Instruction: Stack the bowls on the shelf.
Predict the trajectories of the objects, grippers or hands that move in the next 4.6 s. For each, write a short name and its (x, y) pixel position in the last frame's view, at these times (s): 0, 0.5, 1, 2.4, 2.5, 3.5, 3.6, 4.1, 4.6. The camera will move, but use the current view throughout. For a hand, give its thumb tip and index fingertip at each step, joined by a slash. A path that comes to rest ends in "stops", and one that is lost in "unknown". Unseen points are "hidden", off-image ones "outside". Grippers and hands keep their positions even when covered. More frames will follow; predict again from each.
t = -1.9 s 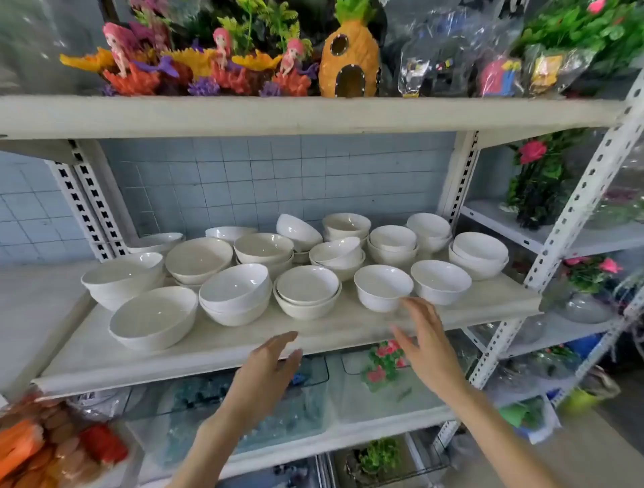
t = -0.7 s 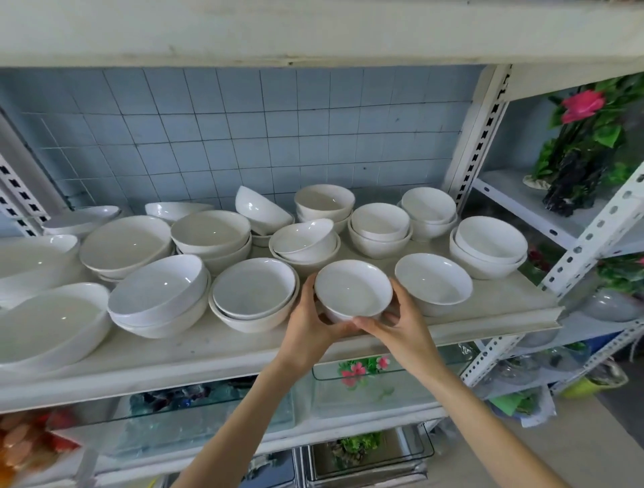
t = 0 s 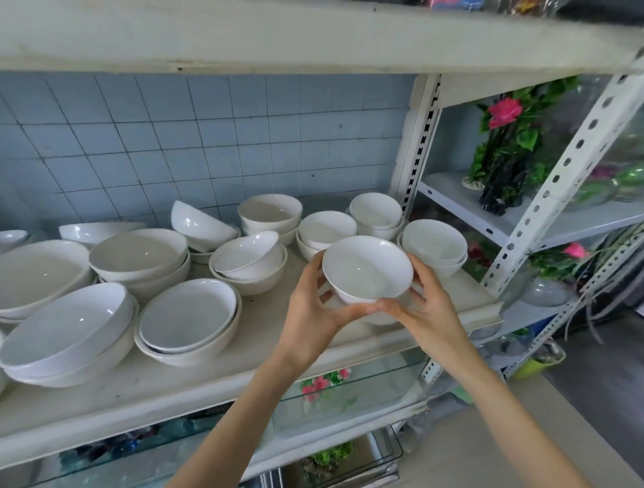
small white flared bowl: (367, 272) (390, 272) (387, 277) (326, 289) (326, 288) (327, 289) (327, 289) (328, 289) (330, 306)
small white flared bowl: (387, 314) (387, 314) (390, 311) (333, 322) stops
small white flared bowl: (247, 255) (247, 255) (247, 255) (247, 255) (247, 255) (248, 257) (249, 258) (287, 234) (319, 267)
left hand: (382, 308)/(340, 250) (406, 303)/(364, 256) (403, 302)/(366, 259) (341, 319)/(304, 272) (342, 318)/(304, 272) (333, 320)/(297, 271) (332, 321)/(296, 273) (333, 321)/(297, 274) (339, 319)/(295, 278)
right hand: (375, 305)/(395, 250) (403, 300)/(411, 252) (396, 299)/(400, 263) (339, 250)/(334, 225) (318, 242)/(314, 221) (264, 257)/(263, 251) (262, 253)/(262, 247) (305, 229)/(307, 221) (340, 280)/(340, 272)

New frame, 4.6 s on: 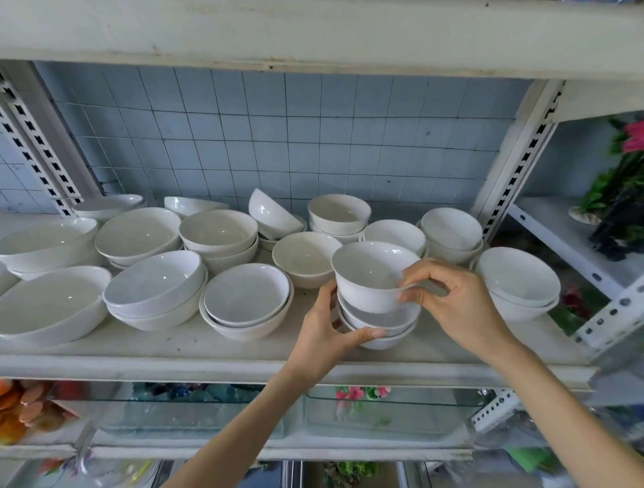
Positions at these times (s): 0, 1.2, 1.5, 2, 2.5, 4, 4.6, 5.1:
small white flared bowl: (379, 318) (376, 321) (379, 323) (381, 321) (381, 319) (394, 302) stops
small white flared bowl: (379, 339) (379, 340) (378, 340) (379, 335) (379, 333) (399, 315) stops
small white flared bowl: (375, 276) (386, 288) (387, 287) (387, 284) (387, 283) (399, 277) stops
left hand: (386, 334)/(349, 281) (383, 335)/(358, 270) (367, 288)/(367, 265) (370, 287)/(370, 268) (367, 288)/(375, 269) outside outside (39, 358)/(37, 284)
right hand: (394, 294)/(397, 286) (407, 317)/(399, 273) (408, 306)/(400, 275) (402, 300)/(403, 270) (401, 303)/(401, 276) (217, 338)/(247, 279) outside/(56, 284) (76, 336)/(70, 336)

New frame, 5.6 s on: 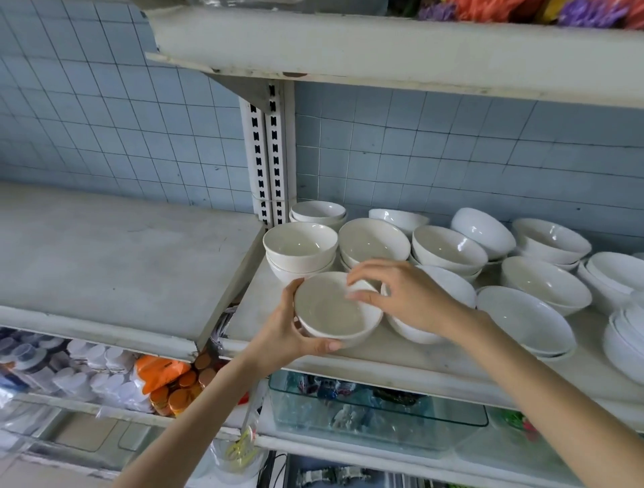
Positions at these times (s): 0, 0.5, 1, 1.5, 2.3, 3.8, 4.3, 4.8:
cream ceramic bowl: (337, 309) (338, 308) (338, 308) (337, 308) (336, 336) stops
cream ceramic bowl: (300, 246) (299, 246) (300, 250) (340, 233) (338, 298) stops
left hand: (337, 349)/(311, 282) (340, 346)/(315, 279) (339, 347)/(316, 279) (336, 345)/(315, 281) (338, 347)/(315, 282) (333, 330)/(304, 269) (337, 333)/(311, 272) (334, 332)/(312, 273)
right hand: (346, 294)/(344, 286) (311, 264)/(307, 254) (323, 251)/(317, 253) (361, 234)/(362, 228) (365, 312)/(363, 307) (357, 326)/(356, 329) (387, 266)/(381, 259) (372, 270)/(370, 272)

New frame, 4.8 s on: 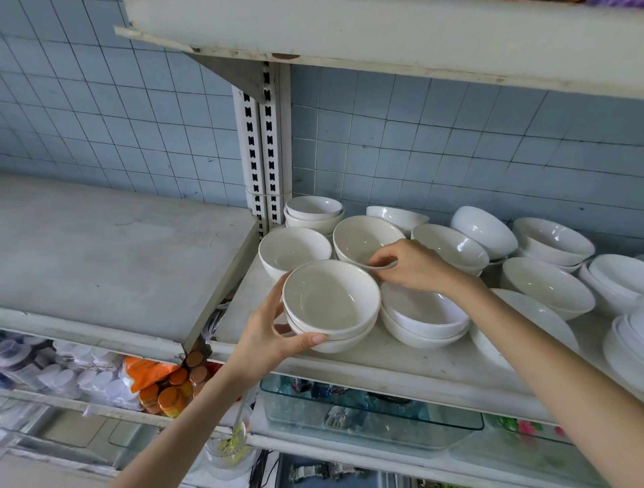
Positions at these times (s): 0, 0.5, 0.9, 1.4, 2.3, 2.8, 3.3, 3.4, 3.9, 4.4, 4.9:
cream ceramic bowl: (331, 299) (331, 299) (331, 299) (331, 298) (331, 310) (330, 331) (328, 331) (328, 331) (328, 331) (328, 332) (323, 332)
cream ceramic bowl: (367, 240) (365, 242) (366, 250) (369, 250) (342, 256) (330, 290) (331, 290) (331, 290) stops
left hand: (327, 337)/(306, 273) (329, 336)/(306, 272) (329, 335)/(306, 272) (330, 336)/(307, 272) (330, 337)/(307, 272) (330, 336)/(307, 275) (329, 336)/(306, 274) (329, 337)/(305, 272) (329, 336)/(305, 272) (337, 352)/(308, 273) (327, 359)/(299, 275)
right hand: (368, 270)/(367, 272) (367, 272)/(368, 271) (374, 260)/(376, 259) (381, 253)/(386, 252) (366, 269)/(370, 264) (360, 308)/(360, 304) (356, 316)/(357, 314) (353, 320)/(355, 315) (365, 309)/(361, 316) (360, 315)/(359, 317) (350, 327)/(352, 321)

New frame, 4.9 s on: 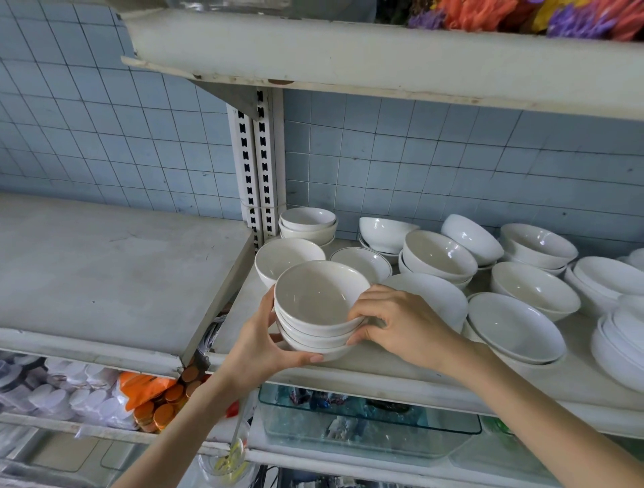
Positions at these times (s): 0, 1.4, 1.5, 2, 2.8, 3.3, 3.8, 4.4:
cream ceramic bowl: (320, 353) (303, 348) (302, 349) (301, 351) (302, 352) (302, 352) stops
cream ceramic bowl: (320, 340) (303, 336) (302, 337) (301, 339) (301, 340) (302, 341) stops
cream ceramic bowl: (322, 298) (305, 297) (305, 298) (303, 298) (303, 297) (303, 298) (305, 299) (304, 328)
cream ceramic bowl: (440, 256) (440, 256) (440, 256) (432, 252) (440, 253) (425, 223) (346, 244) (298, 286)
left hand: (325, 366)/(296, 284) (301, 336)/(275, 268) (299, 334)/(275, 268) (294, 333)/(277, 274) (296, 335)/(279, 276) (296, 337)/(278, 276) (294, 335)/(275, 276) (299, 329)/(277, 278)
right hand: (346, 334)/(349, 328) (430, 268)/(431, 254) (439, 268)/(439, 257) (420, 268)/(421, 276) (447, 253)/(448, 257) (441, 223)/(436, 222) (374, 240)/(367, 238) (331, 295)/(322, 296)

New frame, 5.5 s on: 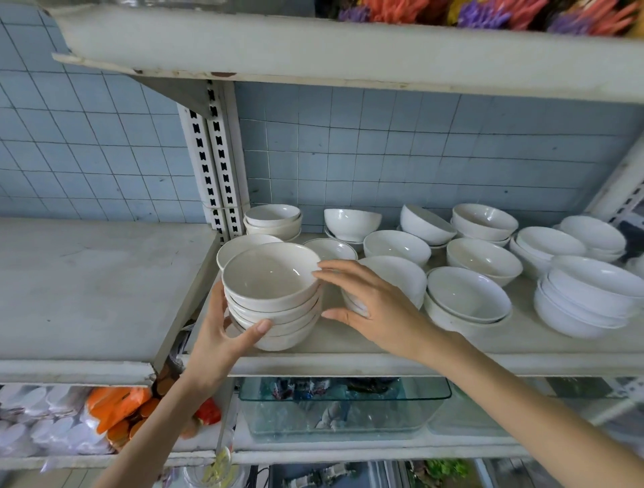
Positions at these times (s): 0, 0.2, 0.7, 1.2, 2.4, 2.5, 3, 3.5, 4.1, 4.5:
bright white ceramic bowl: (392, 279) (392, 279) (384, 291) (391, 292) (456, 280) (462, 279) (484, 249) (480, 218) (478, 223) (488, 233)
cream ceramic bowl: (380, 313) (380, 313) (380, 313) (380, 313) (380, 313) (380, 313) (380, 313) (380, 313) (383, 297) (378, 312)
left hand: (273, 325)/(243, 267) (277, 323)/(245, 264) (278, 328)/(229, 276) (400, 348)/(350, 288) (446, 300)/(397, 253) (453, 300)/(398, 253) (418, 227)/(417, 222) (381, 245)/(364, 245) (378, 256)/(374, 258) (374, 275)/(372, 278)
right hand: (324, 310)/(312, 273) (370, 299)/(365, 281) (396, 313)/(404, 307) (402, 307)/(407, 306) (481, 293)/(460, 241) (488, 294)/(457, 245) (510, 251)/(465, 222) (501, 216)/(474, 204) (494, 224)/(477, 210) (493, 237)/(490, 217)

